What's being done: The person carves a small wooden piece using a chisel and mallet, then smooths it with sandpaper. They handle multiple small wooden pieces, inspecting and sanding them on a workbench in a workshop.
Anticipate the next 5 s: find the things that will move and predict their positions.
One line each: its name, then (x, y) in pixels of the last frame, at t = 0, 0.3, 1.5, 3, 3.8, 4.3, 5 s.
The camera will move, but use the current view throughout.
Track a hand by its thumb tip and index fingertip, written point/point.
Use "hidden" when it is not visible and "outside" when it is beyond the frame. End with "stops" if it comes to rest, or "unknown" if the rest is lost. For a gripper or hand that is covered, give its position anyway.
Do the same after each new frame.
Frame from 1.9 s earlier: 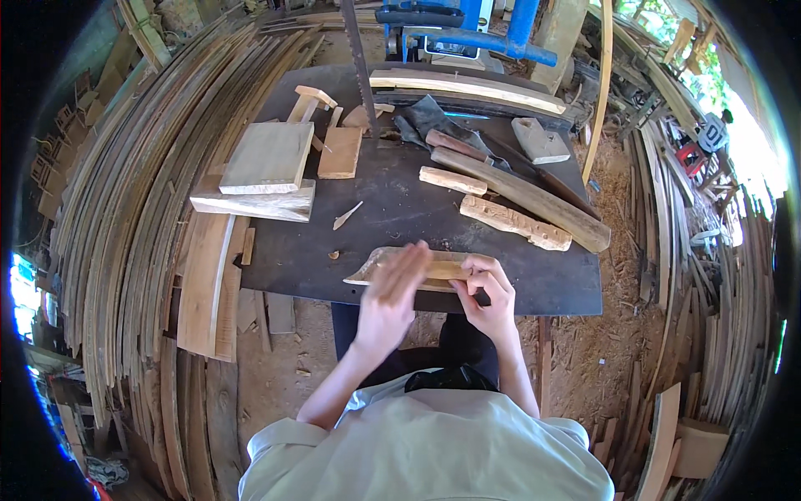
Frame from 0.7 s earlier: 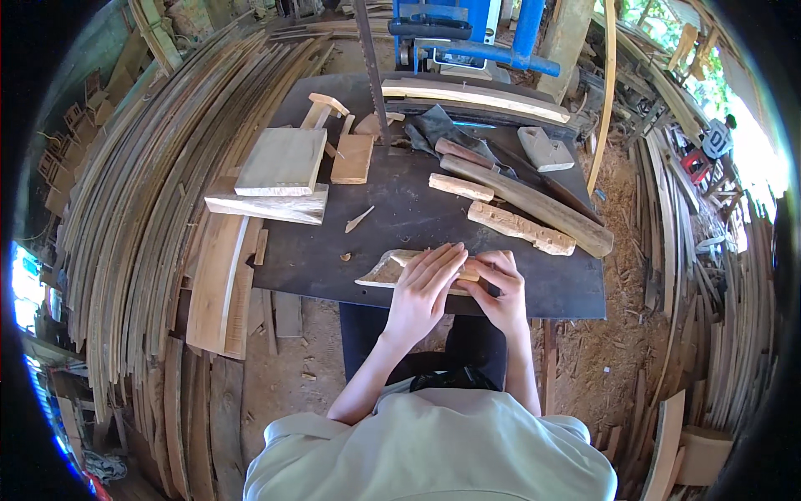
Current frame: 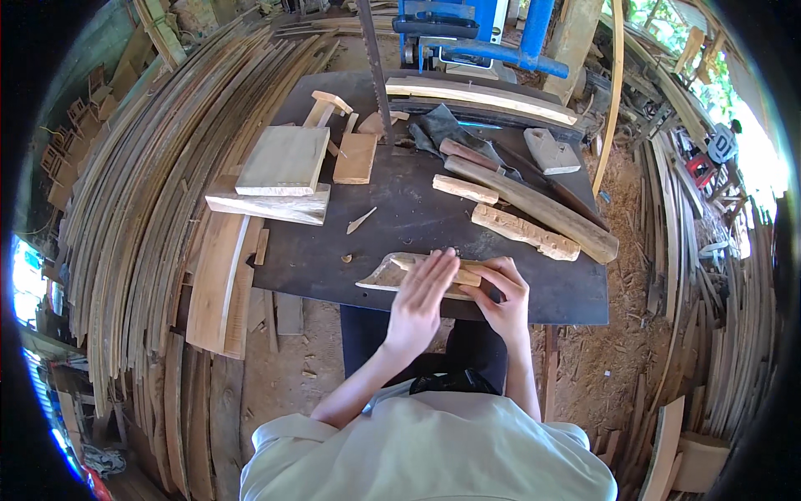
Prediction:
left hand: (431, 285)/(448, 254) (424, 282)/(441, 251) (407, 269)/(418, 238) (412, 272)/(424, 241) (396, 271)/(403, 239) (414, 275)/(429, 243) (401, 267)/(412, 240)

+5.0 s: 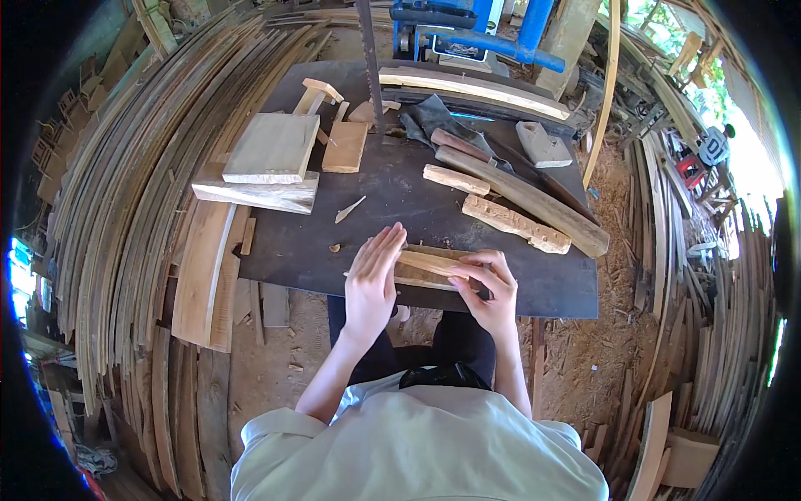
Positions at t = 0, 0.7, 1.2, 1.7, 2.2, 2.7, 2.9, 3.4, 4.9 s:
small pointed wooden stick: (427, 262) (430, 264) (448, 263) (441, 269) (431, 263) (427, 261) (424, 260) (429, 262) (434, 265)
left hand: (390, 258)/(402, 231) (399, 268)/(411, 239) (432, 272)/(451, 240) (427, 279)/(442, 251) (408, 269)/(422, 239) (394, 258)/(399, 228) (435, 277)/(445, 241) (400, 266)/(406, 230) (401, 272)/(420, 242)

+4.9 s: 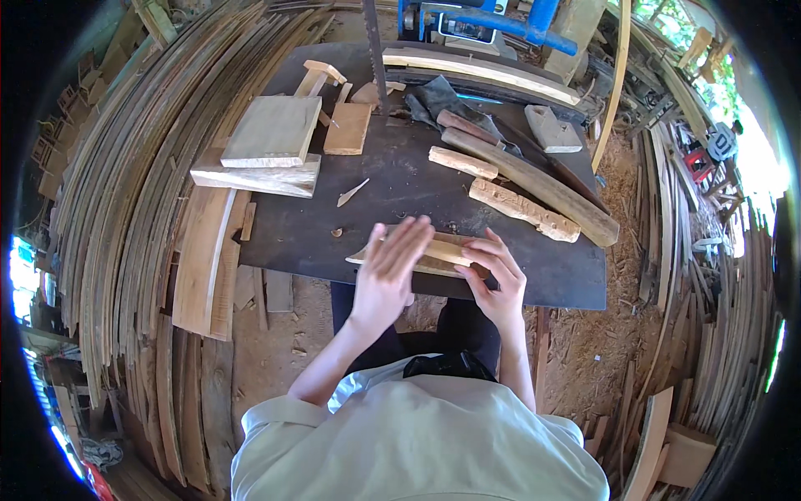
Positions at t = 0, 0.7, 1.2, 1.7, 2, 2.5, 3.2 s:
small pointed wooden stick: (439, 250) (442, 252) (442, 250) (426, 240) (421, 242) (437, 245) (435, 258)
left hand: (405, 258)/(425, 227) (406, 258)/(426, 226) (421, 261)/(444, 229) (436, 269)/(460, 239) (435, 269)/(460, 239) (368, 242)/(381, 212) (389, 258)/(402, 221)
right hand: (458, 267)/(464, 253) (456, 270)/(465, 252) (456, 269)/(467, 250) (456, 270)/(468, 250) (454, 270)/(466, 253) (467, 265)/(478, 248) (439, 277)/(445, 251)

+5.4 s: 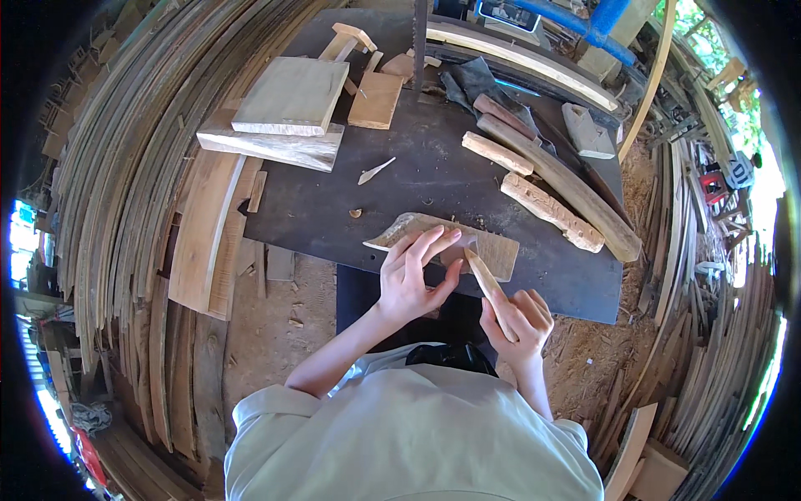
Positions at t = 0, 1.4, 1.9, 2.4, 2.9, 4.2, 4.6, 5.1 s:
small pointed wooden stick: (491, 292) (494, 275) (496, 275) (495, 280) (486, 277) (486, 279) (492, 277) (506, 258)
right hand: (487, 300)/(491, 285) (502, 275)/(509, 282) (500, 275)/(507, 281) (499, 282)/(505, 280) (488, 288)/(492, 273) (492, 300)/(484, 296) (500, 298)/(494, 302) (507, 276)/(504, 245)

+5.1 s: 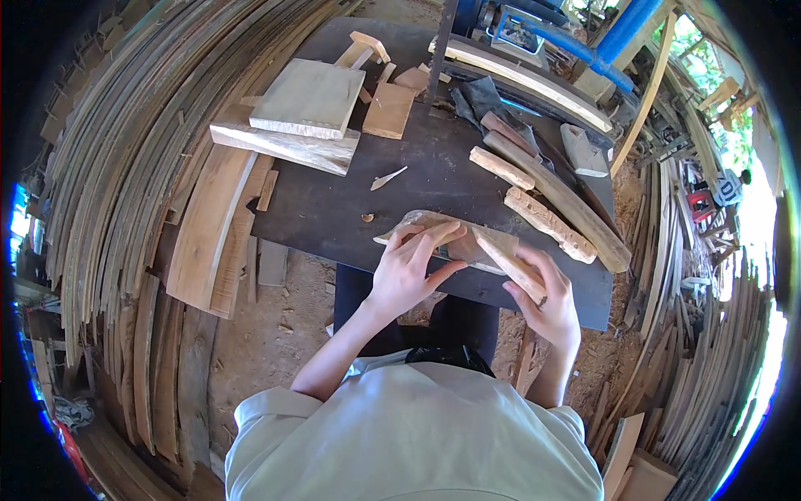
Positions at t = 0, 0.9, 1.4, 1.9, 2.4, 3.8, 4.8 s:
small pointed wooden stick: (511, 266) (501, 276) (493, 290) (489, 290) (487, 287) (483, 286) (477, 279)
right hand: (510, 283)/(510, 252) (494, 287)/(503, 267) (485, 295)/(493, 283) (481, 295)/(489, 282) (480, 290)/(490, 279) (473, 291)/(483, 281) (471, 283)/(481, 275)

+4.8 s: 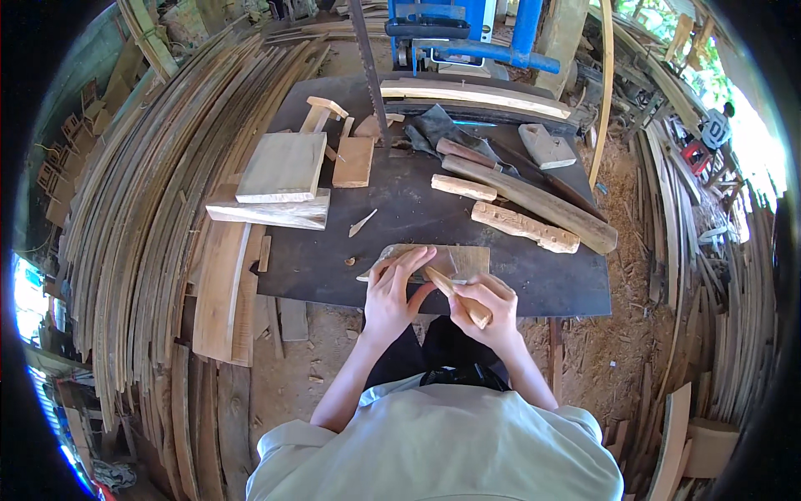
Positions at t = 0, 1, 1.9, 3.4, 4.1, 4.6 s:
small pointed wooden stick: (458, 296) (505, 262) (493, 272) (504, 282) (496, 263) (475, 232)
small sheet of sandpaper: (437, 262) (431, 250) (428, 244) (424, 231) (400, 216) (422, 230)
flat wooden board with a curved pointed end: (429, 263) (429, 263) (429, 263) (429, 263) (429, 263) (424, 247)
left hand: (432, 286)/(424, 252) (456, 276)/(449, 246) (439, 280)/(449, 255) (428, 250)/(417, 219) (380, 210)/(382, 213) (406, 216)/(403, 207)
right hand: (454, 300)/(460, 291) (537, 254)/(517, 264) (534, 260)/(512, 283) (496, 281)/(499, 271) (473, 283)/(495, 248) (461, 248)/(479, 231)

